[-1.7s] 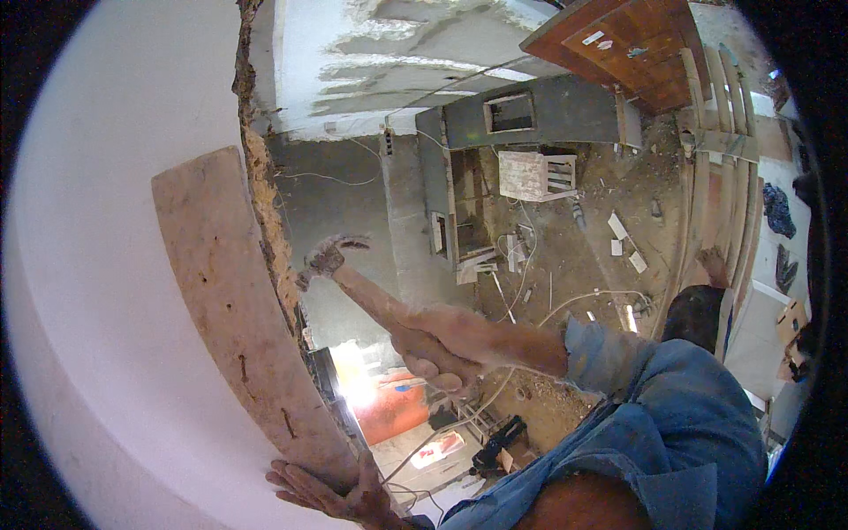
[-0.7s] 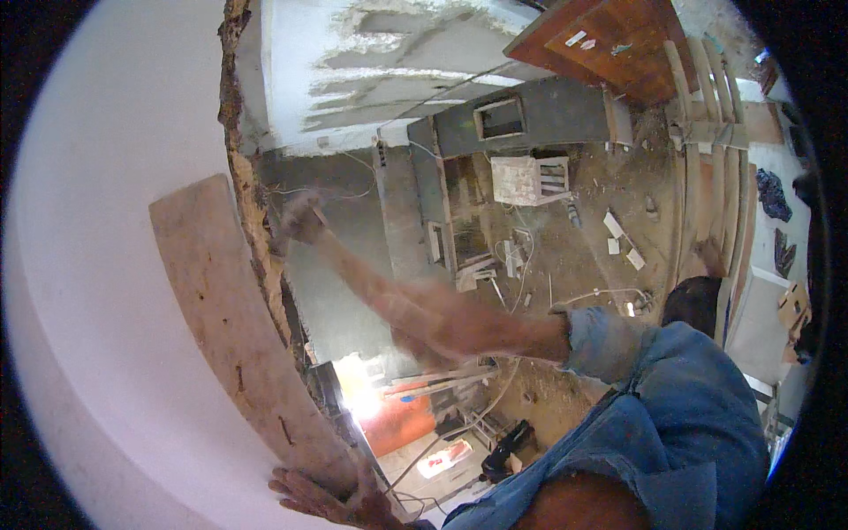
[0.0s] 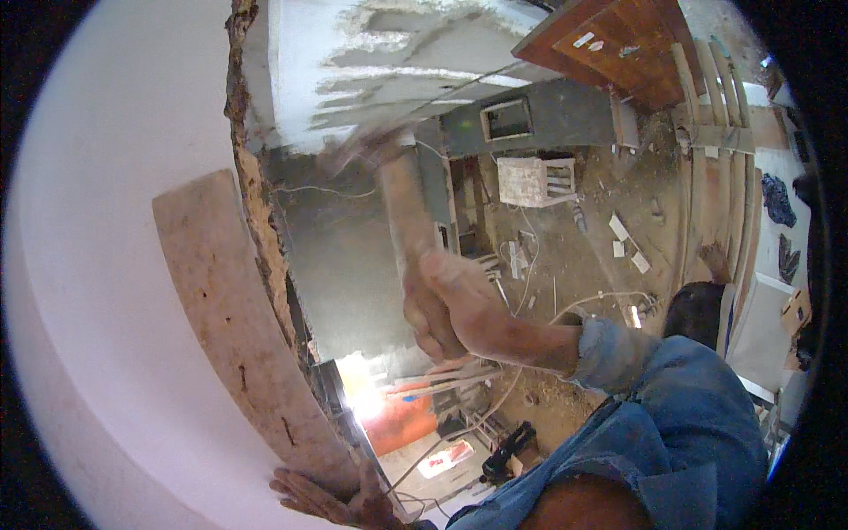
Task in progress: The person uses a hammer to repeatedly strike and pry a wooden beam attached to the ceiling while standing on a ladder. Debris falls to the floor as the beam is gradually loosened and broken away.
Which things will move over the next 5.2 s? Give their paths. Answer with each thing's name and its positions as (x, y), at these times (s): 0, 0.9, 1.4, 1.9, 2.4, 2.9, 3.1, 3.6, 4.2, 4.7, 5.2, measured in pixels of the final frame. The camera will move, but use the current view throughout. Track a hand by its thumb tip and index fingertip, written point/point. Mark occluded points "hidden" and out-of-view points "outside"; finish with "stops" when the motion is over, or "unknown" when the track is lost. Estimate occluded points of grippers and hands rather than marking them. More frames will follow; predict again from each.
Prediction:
claw hammer with wooden handle: (405, 212) (410, 202) (415, 125) (354, 146) (339, 183) (400, 78) (349, 156) (348, 187) (417, 120) (364, 193) (349, 246)
right hand: (416, 283)/(403, 315) (408, 311)/(392, 326) (407, 183)/(394, 220) (380, 169)/(388, 224) (387, 169)/(389, 214) (386, 135)/(384, 188) (367, 166)/(381, 212) (382, 180)/(385, 216) (412, 156)/(403, 202) (391, 223)/(392, 257) (393, 244)/(391, 276)

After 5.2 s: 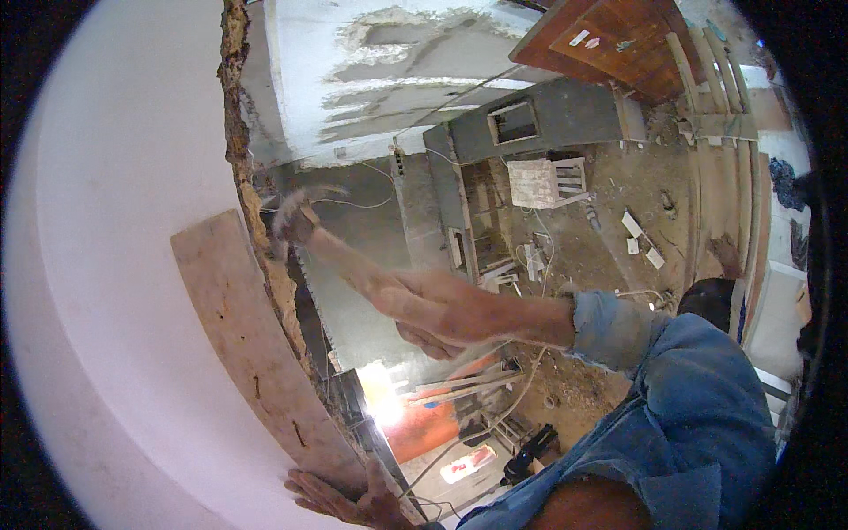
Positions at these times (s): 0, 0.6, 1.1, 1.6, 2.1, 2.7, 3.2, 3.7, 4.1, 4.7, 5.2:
claw hammer with wooden handle: (350, 265) (352, 285) (376, 174) (357, 220) (347, 220) (363, 293) (360, 326) (390, 258) (361, 296) (362, 284) (364, 298)
right hand: (388, 262)/(392, 291) (386, 293)/(387, 322) (382, 233)/(379, 270) (378, 262)/(378, 297) (370, 244)/(369, 280) (399, 331)/(385, 359) (401, 338)/(394, 361) (402, 313)/(381, 339) (396, 298)/(389, 325) (380, 295)/(393, 332) (385, 297)/(399, 337)

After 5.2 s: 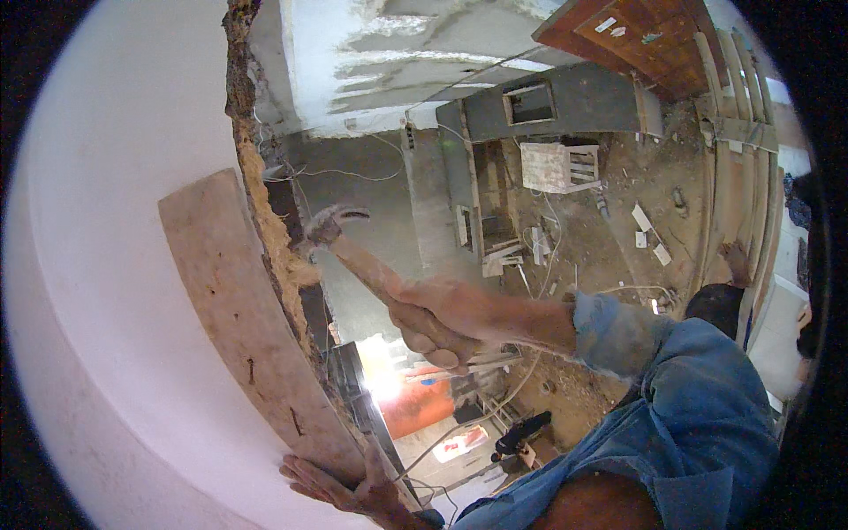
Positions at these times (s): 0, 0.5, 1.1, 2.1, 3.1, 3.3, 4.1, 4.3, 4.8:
claw hammer with wooden handle: (372, 273) (379, 260) (375, 302) (384, 288) (404, 312) (386, 352) (417, 187) (377, 230) (362, 251)
right hand: (396, 273)/(409, 317) (396, 276)/(409, 324) (396, 298)/(405, 347) (412, 326)/(417, 364) (424, 364)/(415, 387) (411, 378)/(409, 393) (401, 279)/(406, 313) (401, 270)/(407, 300) (402, 249)/(403, 288)

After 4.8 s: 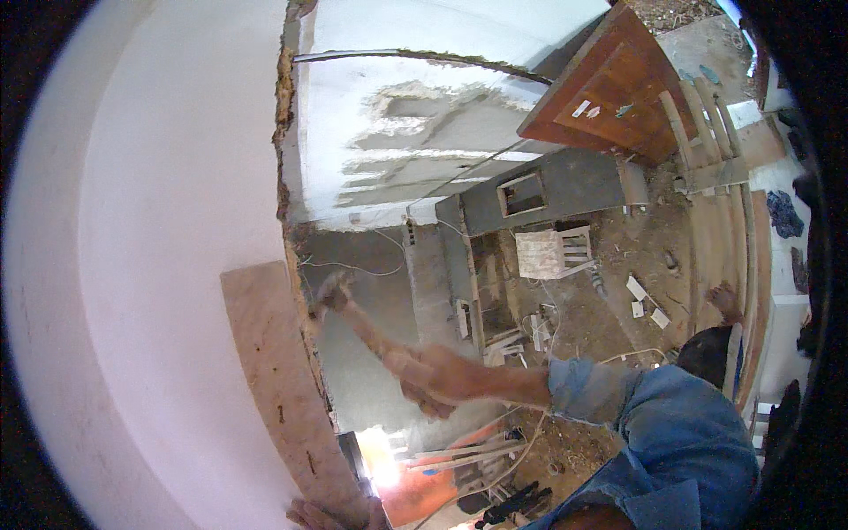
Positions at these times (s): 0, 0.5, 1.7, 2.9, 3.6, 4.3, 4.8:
claw hammer with wooden handle: (370, 334) (403, 293) (395, 245) (390, 225) (358, 306) (401, 276) (382, 344)
right hand: (402, 333)/(403, 366) (405, 334)/(409, 367) (394, 285)/(388, 320) (390, 261)/(385, 293) (374, 311)/(379, 356) (408, 327)/(399, 361) (401, 371)/(402, 402)

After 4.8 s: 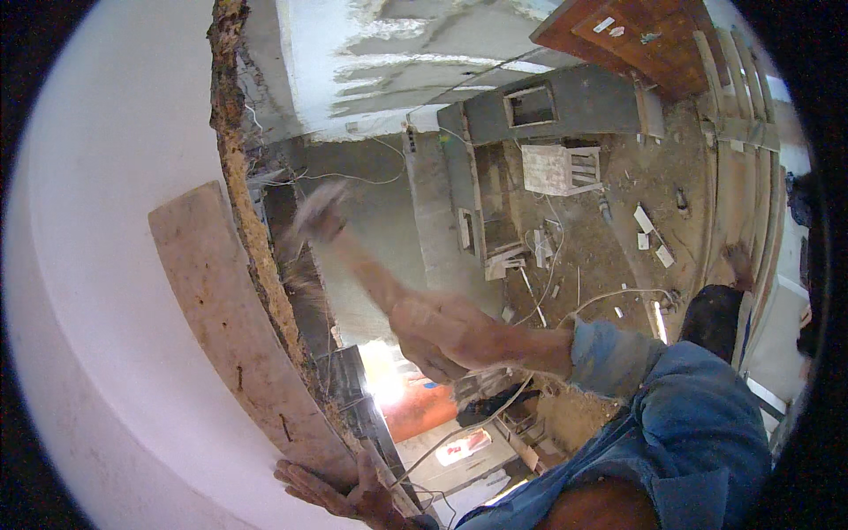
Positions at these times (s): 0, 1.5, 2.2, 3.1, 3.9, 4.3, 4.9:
claw hammer with wooden handle: (368, 272) (390, 257) (337, 262) (355, 285) (352, 280) (378, 248) (403, 234)
right hand: (391, 307)/(394, 342) (388, 348)/(381, 370) (364, 264)/(370, 317) (383, 287)/(395, 334) (386, 300)/(398, 336) (403, 274)/(400, 321) (403, 293)/(399, 334)

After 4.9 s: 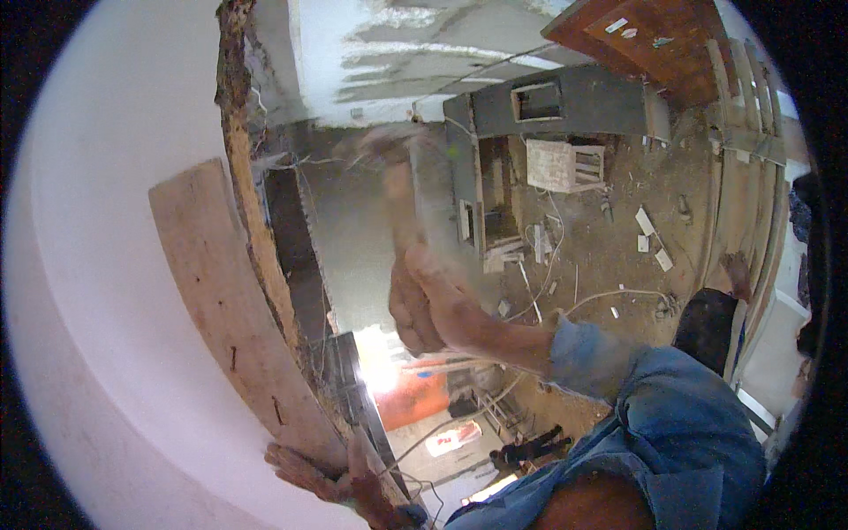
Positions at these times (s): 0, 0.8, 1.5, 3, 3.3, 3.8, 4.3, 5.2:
claw hammer with wooden handle: (404, 219) (380, 238) (349, 283) (371, 299) (373, 299) (373, 323) (362, 349) (359, 358)
left hand: (348, 439)/(278, 448) (347, 438)/(276, 448) (345, 441)/(275, 451) (346, 443)/(275, 451) (347, 442)/(276, 451) (342, 449)/(271, 456) stops
right hand: (402, 278)/(396, 319) (390, 272)/(387, 307) (374, 292)/(380, 327) (394, 311)/(400, 355) (390, 326)/(402, 369) (392, 343)/(404, 379) (390, 365)/(398, 386) (396, 378)/(390, 391)

